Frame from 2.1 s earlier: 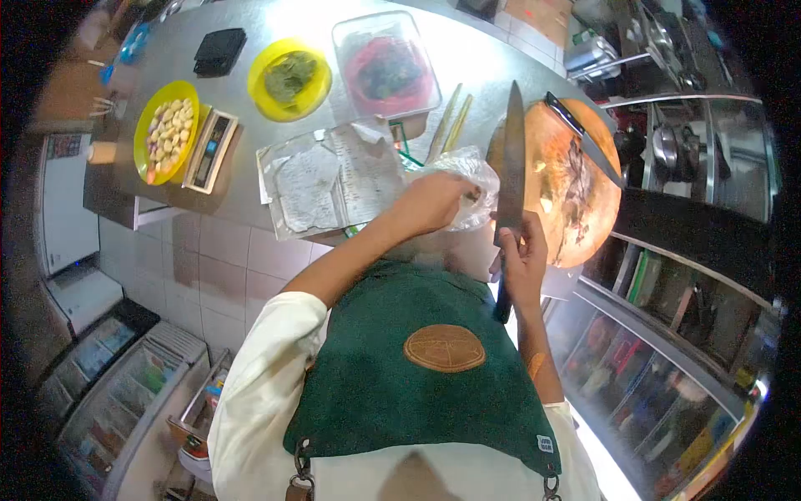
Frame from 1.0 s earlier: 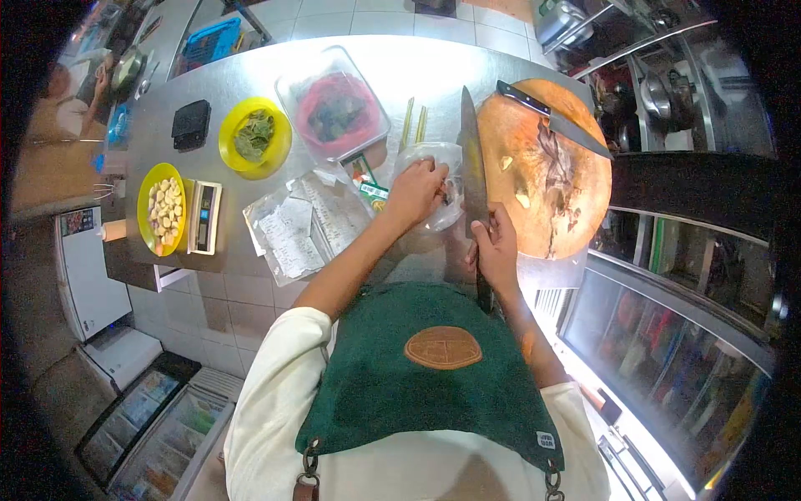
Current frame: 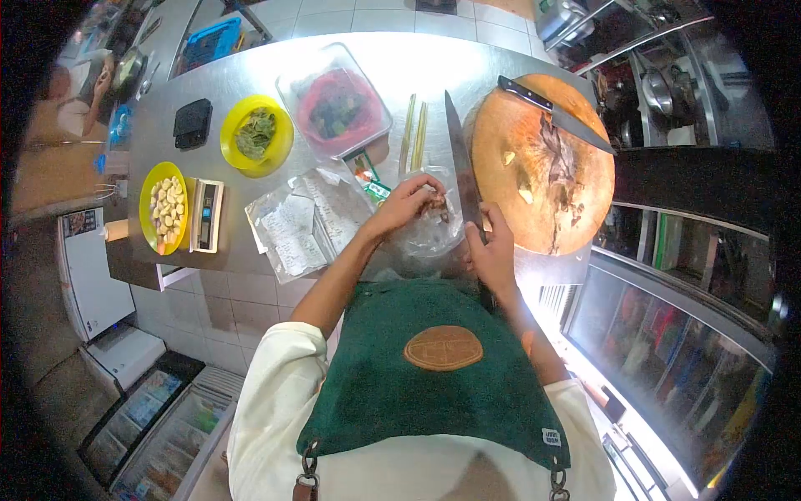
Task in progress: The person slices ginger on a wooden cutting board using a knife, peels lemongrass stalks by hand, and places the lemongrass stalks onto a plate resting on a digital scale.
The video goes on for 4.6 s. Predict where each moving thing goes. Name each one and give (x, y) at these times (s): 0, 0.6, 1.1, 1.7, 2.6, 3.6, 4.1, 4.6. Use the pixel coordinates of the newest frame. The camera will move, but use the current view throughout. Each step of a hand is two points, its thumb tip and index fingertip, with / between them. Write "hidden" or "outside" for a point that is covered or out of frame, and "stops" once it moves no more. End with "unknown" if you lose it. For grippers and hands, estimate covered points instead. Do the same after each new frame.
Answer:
long chef's knife: (468, 197) (465, 197) (469, 195) (545, 211) (572, 218) (574, 242) (562, 239) (569, 218)
knobby ginger root piece: (433, 200) (434, 200) (433, 204) (503, 205) (548, 227) stops
left hand: (434, 192)/(444, 189) (443, 203)/(439, 191) (431, 201)/(432, 195) (509, 212)/(506, 192) (547, 231)/(549, 217) stops
right hand: (468, 224)/(475, 207) (466, 223)/(470, 209) (470, 223)/(475, 210) (547, 232)/(547, 231) (582, 244)/(578, 241) (589, 271)/(591, 268) (567, 258)/(569, 255) (578, 241)/(575, 240)

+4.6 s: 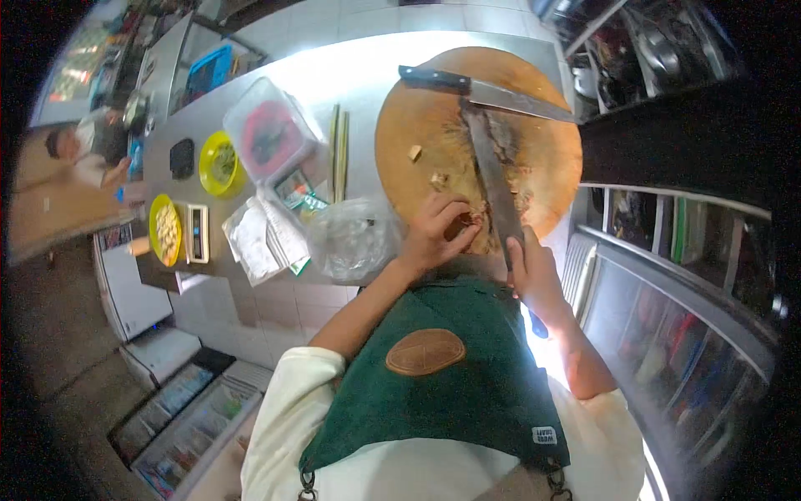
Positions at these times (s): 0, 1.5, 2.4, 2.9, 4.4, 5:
long chef's knife: (502, 210) (491, 225) (493, 249) (496, 252) (523, 270) (523, 272)
knobby ginger root piece: (467, 220) (456, 234) (456, 231) (456, 234) (475, 228) (476, 222)
left hand: (474, 225)/(472, 209) (463, 240)/(457, 220) (468, 242)/(460, 221) (464, 241)/(462, 219) (479, 230)/(477, 213) (477, 225)/(474, 207)
right hand: (512, 237)/(515, 236) (510, 257)/(510, 241) (516, 285)/(517, 281) (518, 283)/(521, 279) (547, 308)/(550, 301) (547, 309)/(552, 308)

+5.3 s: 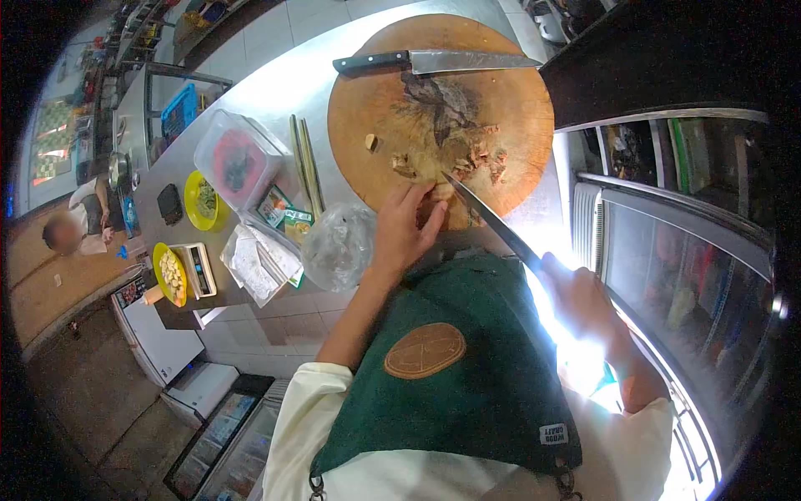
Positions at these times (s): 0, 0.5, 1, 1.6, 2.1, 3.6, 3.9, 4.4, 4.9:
long chef's knife: (509, 238) (509, 239) (505, 246) (502, 244) (490, 228) (492, 218) (490, 212) (490, 238) (491, 233)
knobby ginger root piece: (438, 195) (433, 198) (436, 200) (436, 198) (437, 199) (436, 207) (426, 208) (430, 207) (436, 203)
left hand: (445, 203)/(434, 184) (439, 201)/(430, 176) (448, 198)/(433, 186) (447, 197)/(431, 190) (446, 202)/(431, 197) (441, 211)/(431, 196) (439, 212)/(424, 194) (435, 211)/(425, 198) (440, 206)/(432, 194)
right hand: (547, 274)/(550, 271) (546, 276)/(549, 271) (541, 287)/(544, 275) (539, 293)/(540, 275) (518, 258)/(525, 245) (518, 247)/(527, 242) (520, 244)/(526, 240) (529, 268)/(530, 261) (533, 265)/(535, 256)

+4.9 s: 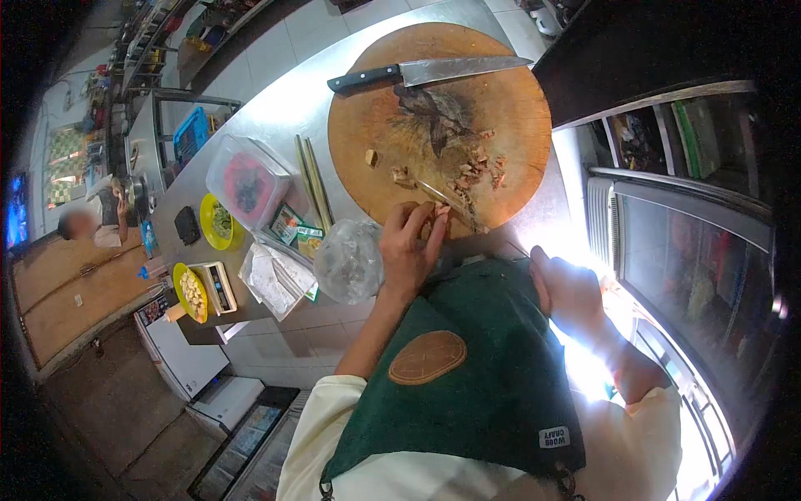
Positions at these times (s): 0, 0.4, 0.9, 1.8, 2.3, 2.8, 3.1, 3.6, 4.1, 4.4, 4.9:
long chef's knife: (493, 239) (505, 239) (508, 242) (478, 219) (496, 233) (493, 232) (483, 223) (472, 207) (485, 203) (471, 200) (458, 193)
right hand: (537, 268)/(539, 259) (543, 271)/(547, 265) (553, 277)/(553, 273) (527, 260)/(512, 231) (540, 272)/(531, 246) (543, 282)/(531, 254) (529, 263)/(514, 231) (508, 248)/(507, 227) (515, 237)/(514, 224) (494, 239)/(499, 215) (477, 234)/(486, 208)

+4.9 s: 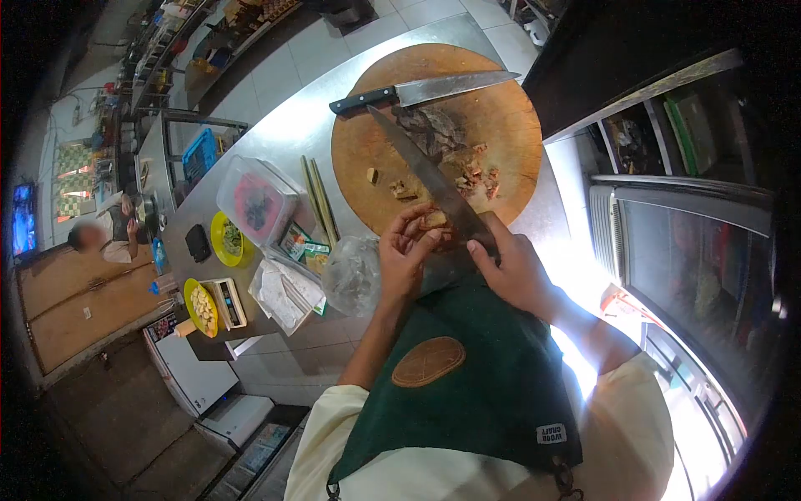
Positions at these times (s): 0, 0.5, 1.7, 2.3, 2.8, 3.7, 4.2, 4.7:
long chef's knife: (453, 204) (460, 220) (479, 254) (475, 248) (454, 234) (464, 238) (472, 249) (468, 249)
knobby ginger root piece: (433, 223) (419, 229) (416, 232) (415, 236) (415, 234) (413, 230) (410, 238) (410, 240)
left hand: (436, 230)/(428, 206) (424, 234)/(415, 216) (423, 227)/(417, 224) (421, 228)/(413, 224) (423, 226)/(414, 223) (419, 228)/(409, 219) (416, 232)/(407, 228) (421, 232)/(406, 235)
right hand: (472, 242)/(480, 218) (496, 255)/(498, 237) (526, 284)/(526, 270) (525, 277)/(521, 260) (497, 256)/(492, 238) (509, 262)/(514, 250) (528, 274)/(523, 263) (530, 282)/(516, 264)

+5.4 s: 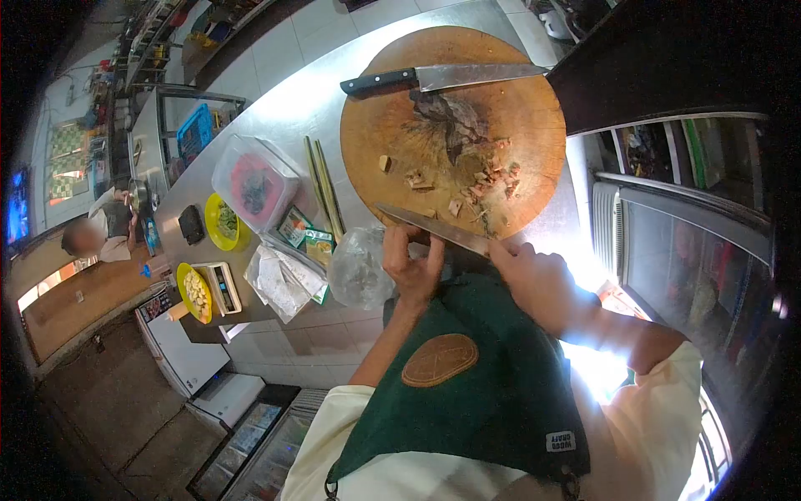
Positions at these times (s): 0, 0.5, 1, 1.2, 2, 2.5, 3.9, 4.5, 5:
knobby ginger root piece: (423, 237) (423, 236) (425, 232) (424, 230) (408, 226) stops
left hand: (434, 227)/(423, 232) (434, 227)/(423, 231) (434, 226)/(424, 227) (432, 225)/(422, 224) (417, 223)/(405, 215) (417, 224)/(408, 217) (417, 220)/(409, 217) (411, 217)/(408, 220) (415, 222)/(405, 214)
right hand: (513, 270)/(497, 240) (518, 267)/(506, 246) (521, 265)/(507, 245) (516, 259)/(505, 241) (516, 266)/(508, 241) (523, 270)/(508, 249) (505, 257)/(489, 233) (518, 263)/(511, 240) (524, 269)/(515, 248)

